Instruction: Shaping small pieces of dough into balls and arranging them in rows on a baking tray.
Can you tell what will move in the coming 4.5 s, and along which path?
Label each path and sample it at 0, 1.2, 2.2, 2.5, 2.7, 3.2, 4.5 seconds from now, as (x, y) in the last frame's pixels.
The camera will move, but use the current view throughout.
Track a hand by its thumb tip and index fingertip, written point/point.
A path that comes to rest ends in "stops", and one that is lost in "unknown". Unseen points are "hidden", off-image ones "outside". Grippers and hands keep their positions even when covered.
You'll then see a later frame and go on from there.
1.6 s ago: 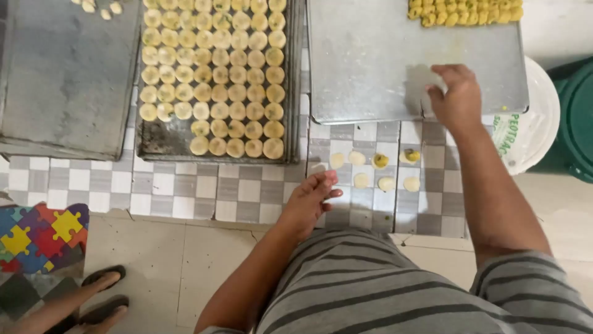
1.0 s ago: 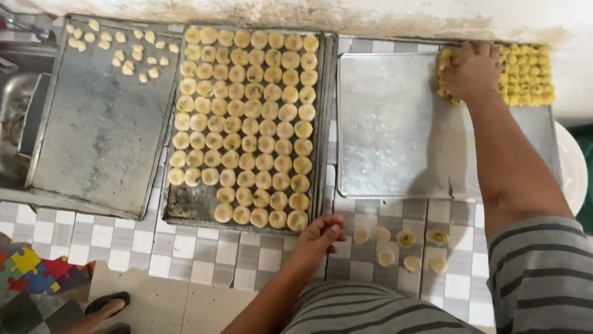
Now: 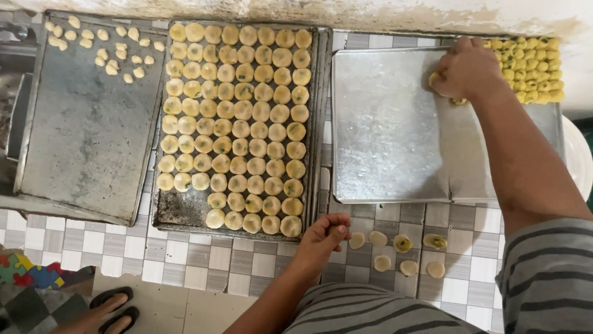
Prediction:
clump of yellow filling: (435, 81) (371, 215) (428, 285) (435, 266) stops
small pieces of yellow filling: hidden (340, 229) (372, 261) (371, 277) hidden hidden hidden
left hand: (343, 228)/(348, 221) (353, 232)/(350, 214) (376, 270)/(375, 254) (388, 287)/(380, 274) (408, 298)/(421, 281) (409, 288)/(410, 271) (379, 246)/(379, 238)
right hand: (433, 75)/(440, 66) (365, 234)/(356, 206) (427, 300)/(434, 272) (439, 278)/(441, 267) (438, 277)/(437, 266) (447, 274)/(449, 262) (395, 257)/(395, 246)

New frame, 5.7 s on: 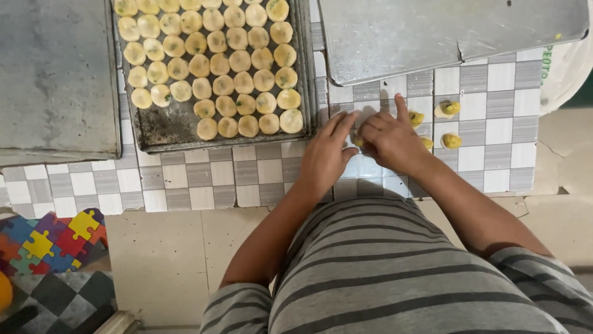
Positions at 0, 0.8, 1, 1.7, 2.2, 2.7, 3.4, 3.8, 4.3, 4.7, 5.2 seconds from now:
pale round dough piece: (358, 140) (394, 130) (419, 123) (488, 115) (499, 116) (508, 114) (477, 119) (476, 120) (482, 126) (501, 112) (489, 113)
left hand: (355, 147)/(355, 109) (389, 139)/(382, 116) (411, 138)/(403, 119) (471, 137)/(472, 115) (480, 129)/(482, 107) (466, 126)/(455, 98) (444, 116)/(446, 108) (450, 116)/(454, 116) (460, 116)/(463, 115) (457, 121)/(452, 116) (467, 128)/(458, 119)
right hand: (363, 146)/(367, 139) (397, 139)/(395, 120) (417, 121)/(424, 103) (475, 114)/(489, 99) (489, 120)/(496, 106) (502, 114)/(499, 110) (479, 129)/(491, 99) (480, 126)/(481, 116) (472, 144)/(488, 106) (493, 117)/(505, 110) (483, 122)/(486, 108)

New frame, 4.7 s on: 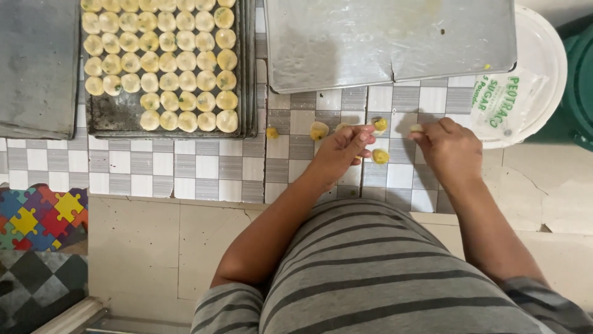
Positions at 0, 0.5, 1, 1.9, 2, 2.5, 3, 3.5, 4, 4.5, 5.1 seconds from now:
pale round dough piece: (416, 129) (410, 130) (411, 129) (414, 126) (414, 126) (414, 126) (409, 127) (411, 131) (367, 97) (320, 108) (329, 107)
left hand: (365, 132)/(371, 129) (371, 139)/(373, 131) (369, 138)/(371, 130) (362, 133)/(366, 127) (359, 129)/(366, 124) (346, 127)/(353, 121) (344, 128)/(349, 121) (325, 134)/(330, 126) (255, 141)/(260, 130) (216, 142)/(221, 129) (209, 152)/(212, 137)
right hand: (413, 135)/(425, 129) (411, 140)/(412, 126) (406, 144)/(412, 121) (414, 112)/(431, 71) (410, 97)/(432, 52) (417, 110)/(451, 53) (412, 129)/(413, 89) (414, 132)/(418, 132) (372, 100)/(368, 95) (331, 129)/(323, 104) (334, 114)/(339, 100)

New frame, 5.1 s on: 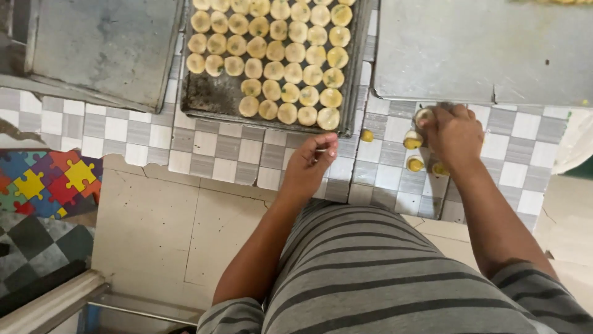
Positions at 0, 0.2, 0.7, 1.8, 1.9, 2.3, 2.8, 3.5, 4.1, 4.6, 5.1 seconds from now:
pale round dough piece: (423, 118) (422, 118) (261, 111) (228, 85) (230, 85) (235, 86) stops
pale round dough piece: (412, 140) (412, 140) (412, 140) (412, 140) (412, 140) (412, 140) (412, 140) (409, 145) (423, 137) (354, 142) (323, 144)
left hand: (336, 150)/(335, 135) (325, 158)/(328, 145) (269, 118)/(264, 103) (224, 91)/(218, 88) (225, 88)/(220, 87) (240, 98)/(234, 83) (334, 134)/(336, 118) (399, 157)/(407, 136) (417, 141)/(416, 129) (340, 146)/(350, 131) (323, 153)/(324, 127)
right hand: (427, 125)/(434, 112) (422, 126)/(433, 122) (262, 116)/(252, 105) (233, 102)/(229, 75) (228, 114)/(228, 81) (258, 92)/(275, 85) (433, 134)/(430, 122) (410, 154)/(416, 145) (414, 143)/(422, 121) (353, 145)/(368, 130) (336, 146)/(333, 133)

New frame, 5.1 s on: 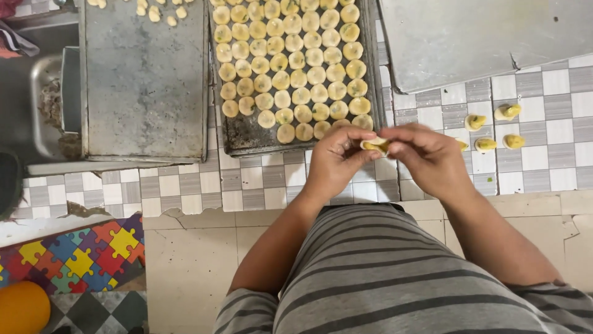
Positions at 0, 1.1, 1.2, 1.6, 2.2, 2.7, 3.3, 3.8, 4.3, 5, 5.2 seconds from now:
pale round dough piece: (375, 146) (367, 152) (367, 152) (362, 152) (357, 152) (364, 158) (371, 164) (421, 157) (420, 156) stops
left hand: (378, 153)/(373, 130) (358, 157)/(357, 143) (360, 157)/(357, 143) (362, 169)/(354, 141) (349, 154)/(351, 141) (350, 153)/(354, 149) (366, 153)/(369, 160) (375, 163)/(376, 165) (367, 168)/(366, 162) (364, 171)/(363, 163) (363, 171)/(363, 163)
right hand: (388, 144)/(383, 132) (372, 161)/(369, 133) (367, 162)/(364, 134) (362, 160)/(360, 139) (357, 159)/(356, 145) (355, 159)/(358, 157) (365, 177)/(366, 153) (414, 165)/(430, 152) (422, 173)/(422, 144) (419, 166)/(415, 154) (417, 171)/(415, 144)

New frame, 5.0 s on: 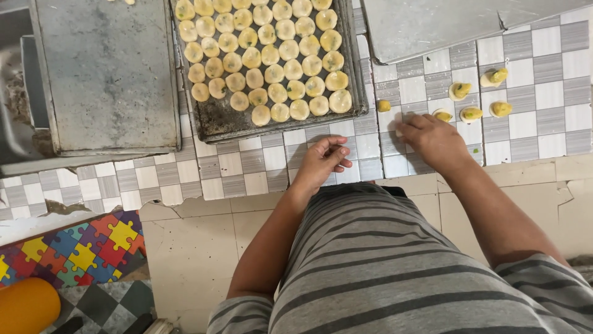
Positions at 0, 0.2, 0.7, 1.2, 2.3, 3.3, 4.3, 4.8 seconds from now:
pale round dough piece: (399, 133) (400, 132) (403, 131) hidden (404, 132) (402, 132) (399, 146) (406, 131)
left hand: (345, 150)/(346, 141) (345, 150)/(345, 141) (344, 150)/(345, 141) (344, 149)/(344, 140) (342, 148)/(343, 139) (342, 149)/(343, 139) (400, 150)/(392, 136) (402, 136)/(397, 132)
right hand: (403, 141)/(399, 128) (401, 146)/(399, 118) (404, 141)/(402, 119) (404, 142)/(397, 130) (400, 144)/(403, 109) (409, 138)/(402, 135) (399, 160)/(399, 139) (408, 140)/(402, 123)

